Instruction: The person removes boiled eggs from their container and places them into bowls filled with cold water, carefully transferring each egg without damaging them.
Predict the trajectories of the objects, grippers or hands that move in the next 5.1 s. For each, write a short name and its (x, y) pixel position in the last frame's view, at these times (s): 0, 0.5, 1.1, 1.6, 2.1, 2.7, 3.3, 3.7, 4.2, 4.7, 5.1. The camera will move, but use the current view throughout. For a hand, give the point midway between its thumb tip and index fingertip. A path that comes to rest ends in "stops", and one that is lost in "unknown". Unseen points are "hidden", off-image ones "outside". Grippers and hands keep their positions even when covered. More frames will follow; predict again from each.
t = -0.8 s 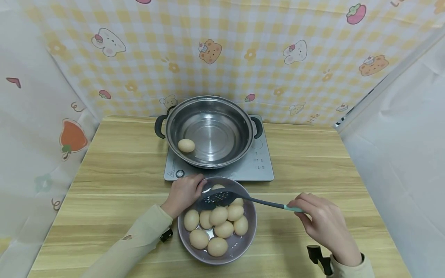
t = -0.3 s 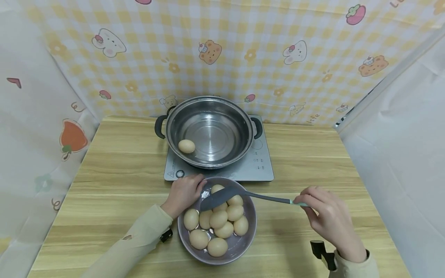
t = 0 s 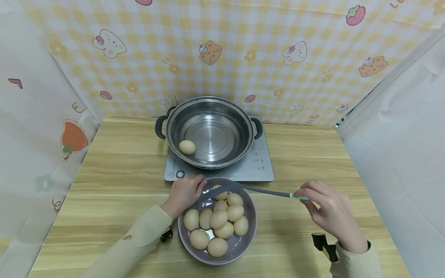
dark slotted spoon with mint handle band: (248, 188) (238, 148) (221, 135) (217, 146) (218, 154) (223, 158) (228, 159) (234, 160) (245, 174) (244, 184) (242, 183)
light brown boiled egg: (187, 147) (187, 147) (187, 147) (190, 154) (195, 156) (199, 155) (202, 150) (219, 151) (214, 173) (215, 192) (215, 198)
right hand: (296, 198) (279, 169) (257, 154) (252, 160) (252, 168) (255, 171) (262, 171) (274, 176) (290, 193) (290, 201) (287, 200)

